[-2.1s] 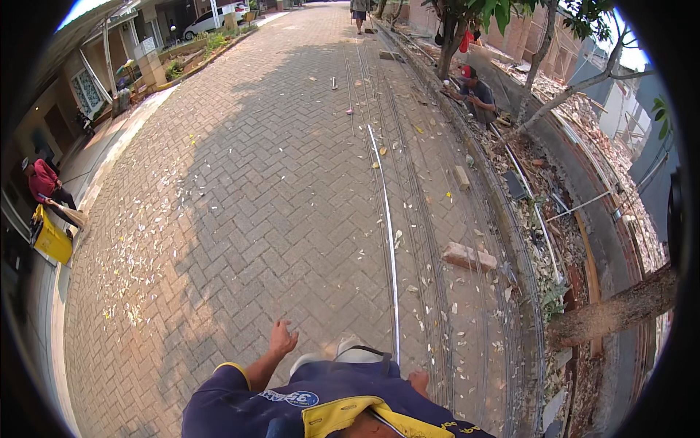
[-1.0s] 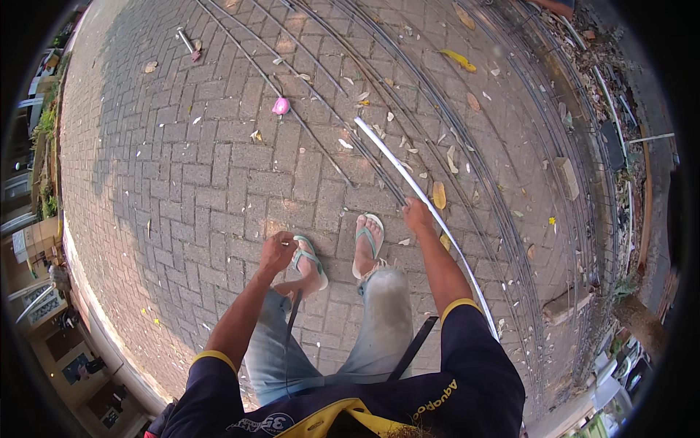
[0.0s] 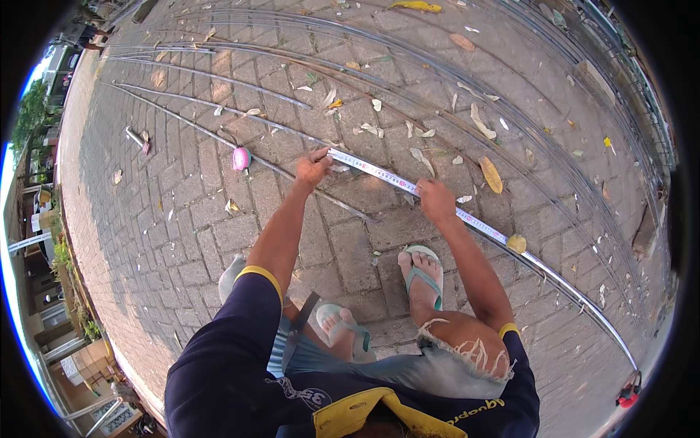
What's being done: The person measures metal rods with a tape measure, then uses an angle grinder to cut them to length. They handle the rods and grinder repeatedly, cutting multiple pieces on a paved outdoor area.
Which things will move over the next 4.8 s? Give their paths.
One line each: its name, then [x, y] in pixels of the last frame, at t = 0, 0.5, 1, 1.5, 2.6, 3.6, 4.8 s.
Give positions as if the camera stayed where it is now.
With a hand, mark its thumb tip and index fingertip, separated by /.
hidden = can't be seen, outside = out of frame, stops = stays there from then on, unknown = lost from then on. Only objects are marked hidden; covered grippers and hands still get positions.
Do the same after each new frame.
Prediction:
long white tape measure: [476, 223] [481, 237] [482, 244] [501, 257] [521, 270] [533, 264] [601, 323]
left hand: [330, 159]/[331, 149] [333, 156]/[333, 161] [330, 157]/[329, 160] [325, 154]/[321, 160] [311, 144]/[304, 144] [308, 91]/[311, 91] [328, 307]/[328, 295]
right hand: [416, 190]/[419, 189] [422, 197]/[424, 194] [416, 201]/[415, 200] [415, 204]/[416, 200] [462, 285]/[475, 283] [461, 283]/[475, 280] outside

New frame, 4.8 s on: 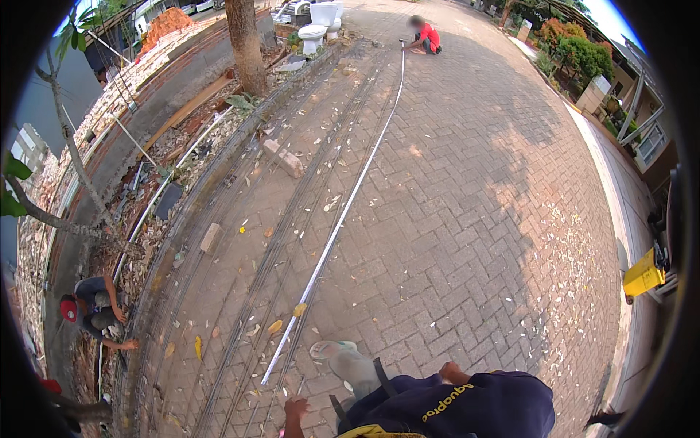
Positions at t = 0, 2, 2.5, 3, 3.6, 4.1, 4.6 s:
left hand: [306, 400]/[306, 399] [399, 120]/[398, 122] [401, 69]/[399, 73] [396, 60]/[396, 62] [368, 54]/[366, 55] [354, 39]/[352, 41] [363, 48]/[364, 49]
right hand: [438, 371]/[441, 372] [485, 105]/[484, 107] [465, 94]/[466, 96] [452, 69]/[452, 71] [429, 52]/[430, 54] [416, 40]/[417, 42] [411, 40]/[413, 43]

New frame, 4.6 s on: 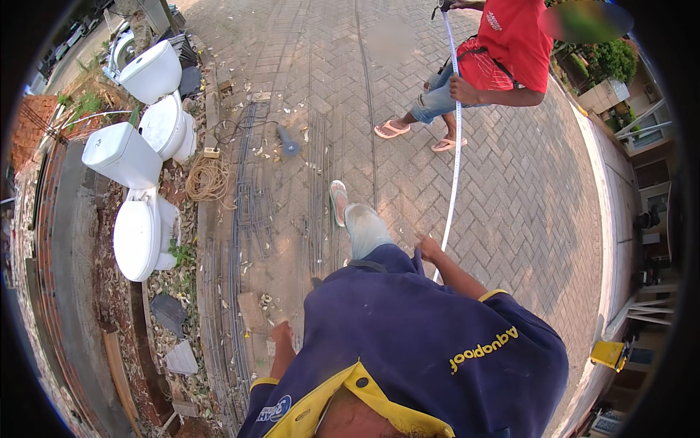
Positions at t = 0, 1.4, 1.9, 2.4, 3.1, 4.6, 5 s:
blue-grey angle grinder: [287, 140] [287, 140] [287, 140] [287, 140] [283, 142] [246, 51] [266, 14]
left hand: [284, 320]/[287, 323] [277, 124]/[272, 123] [272, 132]/[268, 131] [276, 151]/[269, 153] [286, 150]/[273, 154] [262, 53]/[256, 51] [273, 29]/[263, 38]
right hand: [414, 244]/[414, 236] [371, 118]/[374, 113] [372, 117]/[375, 113] [368, 121]/[371, 114] [356, 152]/[359, 144] [270, 43]/[255, 46] [274, 13]/[273, 23]

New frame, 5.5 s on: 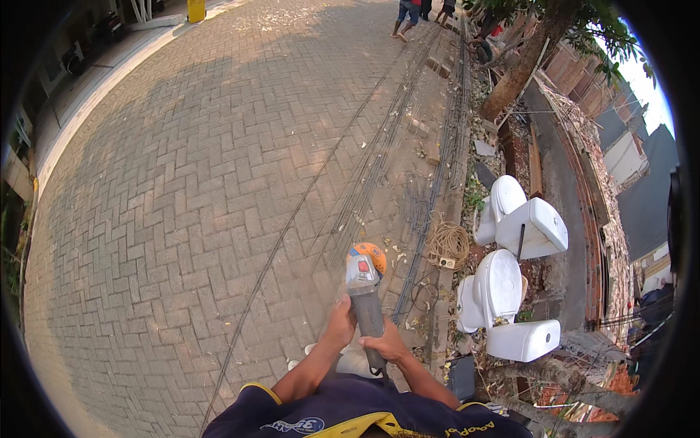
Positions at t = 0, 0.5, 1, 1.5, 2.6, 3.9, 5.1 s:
blue-grey angle grinder: [366, 303] [334, 339] [339, 285] [342, 248] [292, 255] [298, 268] [301, 266]
left hand: [346, 297]/[363, 290] [324, 330]/[349, 319] [331, 282]/[352, 274] [330, 248]/[351, 238] [283, 257]/[294, 246] [290, 270]/[302, 262] [308, 267]/[309, 264]
right hand: [360, 341]/[366, 324] [351, 371]/[342, 356] [358, 310]/[350, 307] [362, 270]/[357, 272] [305, 267]/[304, 269] [309, 287]/[305, 284] [314, 277]/[308, 278]

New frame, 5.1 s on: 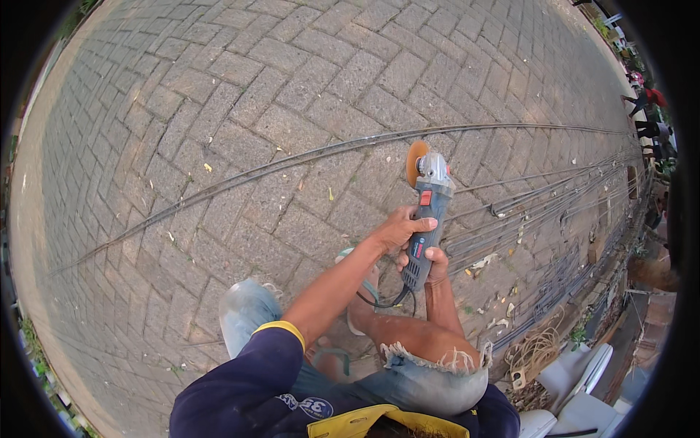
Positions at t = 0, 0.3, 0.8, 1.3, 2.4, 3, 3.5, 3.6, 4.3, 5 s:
blue-grey angle grinder: [429, 210] [432, 199] [432, 194] [422, 185] stops
long thin steel rod: [372, 142] [372, 142] [372, 142] [372, 142] [372, 154] stops
left hand: [434, 223]/[431, 218] [441, 215]/[427, 212] [446, 212]/[422, 213] [359, 172]/[358, 164] [356, 161]/[354, 156] [360, 165]/[357, 156] [361, 165]/[356, 158] stops
right hand: [426, 251]/[409, 238] [415, 238]/[435, 223] [420, 227]/[444, 219] [415, 216]/[435, 205] stops

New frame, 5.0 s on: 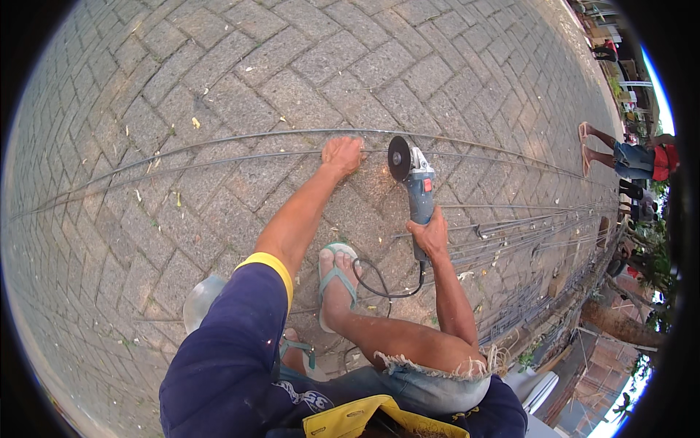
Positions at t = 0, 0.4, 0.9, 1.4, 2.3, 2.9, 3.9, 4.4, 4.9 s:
blue-grey angle grinder: [419, 194] [419, 194] [419, 195] [419, 194] [419, 190] [419, 189] [429, 172] [423, 176] [420, 175]
long thin steel rod: [376, 150] [376, 151] [376, 151] [376, 151] [376, 151] [376, 151] [462, 167] stops
left hand: [363, 156]/[354, 151] [364, 157]/[357, 150] [364, 157]/[355, 151] [365, 157]/[355, 150] [364, 157]/[355, 152] [363, 157]/[354, 152] [359, 137]/[355, 129] [359, 143]/[355, 138] [359, 141]/[356, 139]
right hand: [410, 224]/[429, 213] [410, 225]/[428, 214] [410, 225]/[429, 215] [410, 224]/[430, 214] [411, 222]/[430, 213] [411, 220]/[430, 211] [418, 200]/[433, 193] [415, 205]/[430, 197] [413, 205]/[430, 196]

